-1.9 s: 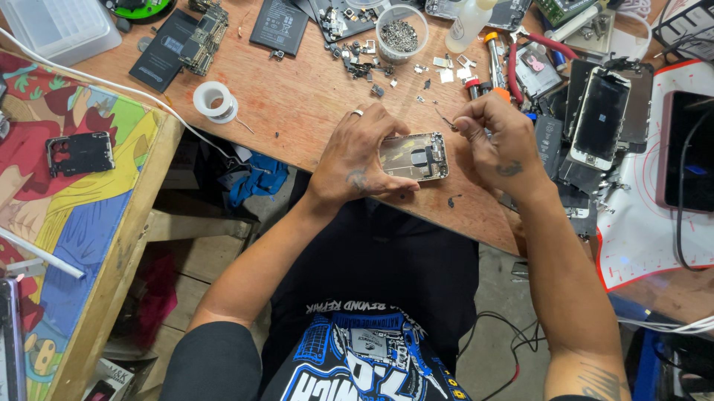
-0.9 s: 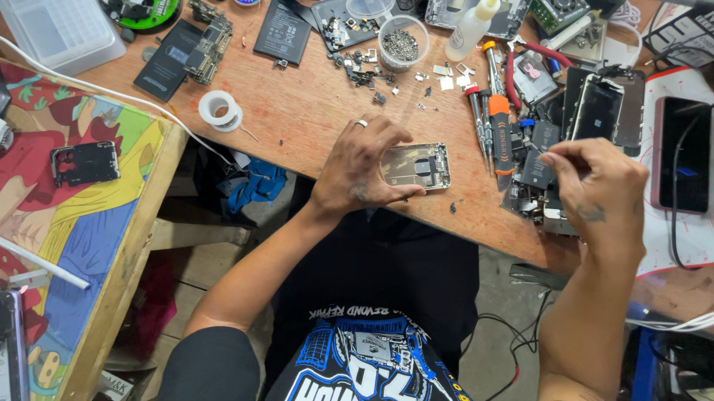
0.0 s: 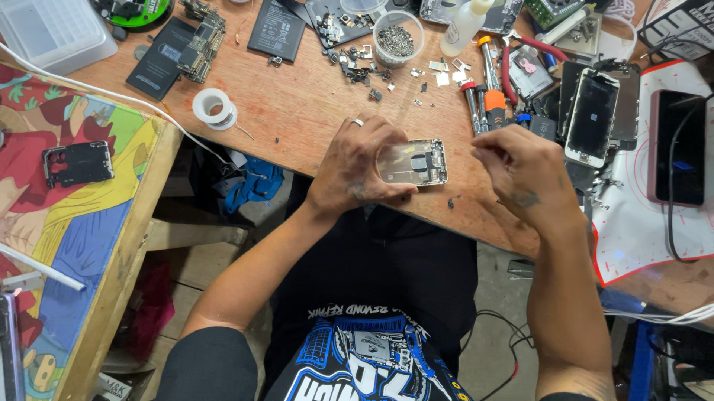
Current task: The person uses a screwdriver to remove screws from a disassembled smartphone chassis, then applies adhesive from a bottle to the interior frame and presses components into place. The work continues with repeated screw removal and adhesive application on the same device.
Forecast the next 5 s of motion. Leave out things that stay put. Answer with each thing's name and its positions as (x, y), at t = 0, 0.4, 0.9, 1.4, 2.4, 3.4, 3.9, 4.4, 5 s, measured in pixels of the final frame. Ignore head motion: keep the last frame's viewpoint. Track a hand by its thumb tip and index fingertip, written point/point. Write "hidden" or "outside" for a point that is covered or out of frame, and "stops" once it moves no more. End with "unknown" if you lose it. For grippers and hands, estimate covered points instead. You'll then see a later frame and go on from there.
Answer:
translucent squeeze bottle with yellow nozzle: (465, 26) (465, 26) (476, 23) (471, 108) (475, 107) (471, 115) (471, 113) (470, 106) (496, 83)
left hand: (416, 193)/(401, 142) (420, 193)/(400, 141) (412, 186)/(398, 137) (415, 183)/(395, 138) (416, 180)/(395, 136) (423, 179)/(395, 138) stops
right hand: (477, 149)/(478, 140) (461, 103)/(475, 96) (452, 38)/(473, 8) (468, 107)/(460, 90) (476, 95)/(467, 94) (476, 109)/(457, 104) (477, 109)/(458, 102) (482, 98)/(460, 93) (475, 99)/(498, 65)

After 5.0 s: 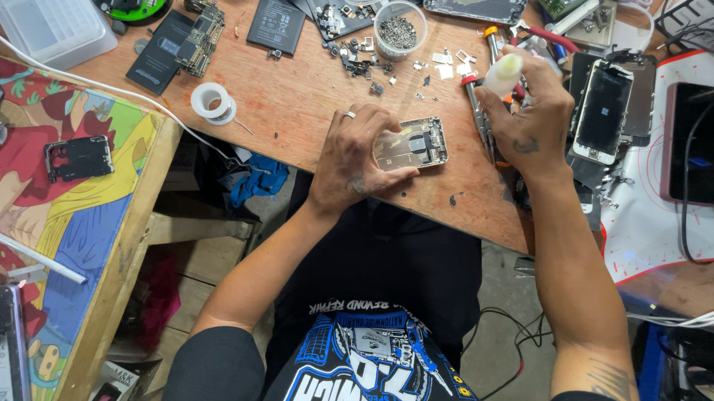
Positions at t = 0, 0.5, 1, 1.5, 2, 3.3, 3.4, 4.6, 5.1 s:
translucent squeeze bottle with yellow nozzle: (501, 77) (478, 90) stops
left hand: (423, 179)/(395, 134) (407, 154)/(395, 132) (422, 138)/(430, 129) (410, 151)/(408, 130) (414, 168)/(403, 138) stops
right hand: (479, 94)/(503, 58) (452, 103)/(491, 73) (449, 114)/(498, 70) (438, 140)/(437, 132) (433, 142)/(432, 133) (436, 138)/(441, 136) (437, 140)/(441, 139) (432, 147)/(435, 136) (441, 147)/(436, 137)

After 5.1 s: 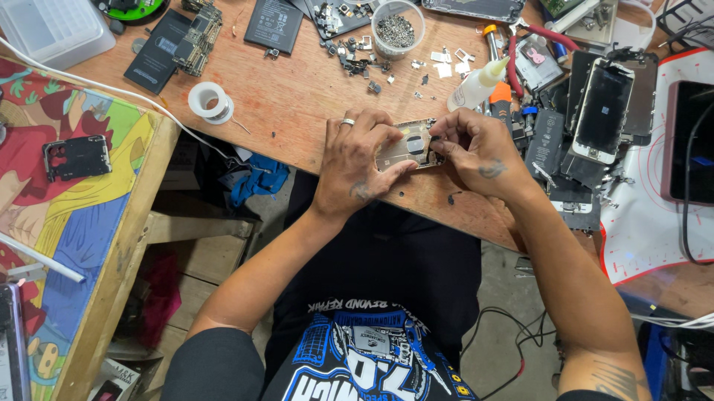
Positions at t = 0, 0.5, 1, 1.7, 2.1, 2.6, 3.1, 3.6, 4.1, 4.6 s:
open metal smartphone chassis: (392, 147) (391, 146) (393, 146) (390, 151) (379, 131) (380, 134) stops
left hand: (416, 170)/(397, 139) (416, 171)/(399, 140) (419, 176)/(398, 142) (408, 180)/(400, 140) (381, 163)/(372, 130) (414, 133)/(407, 117) (416, 132)/(413, 129) (422, 138)/(422, 118) stops
right hand: (441, 146)/(435, 136) (438, 147)/(437, 137) (440, 140)/(437, 133) (432, 148)/(430, 133) (498, 111)/(503, 105) (466, 110)/(499, 73) (471, 117)/(506, 108) (434, 159)/(446, 132) (430, 164)/(427, 105) (429, 166)/(424, 105)

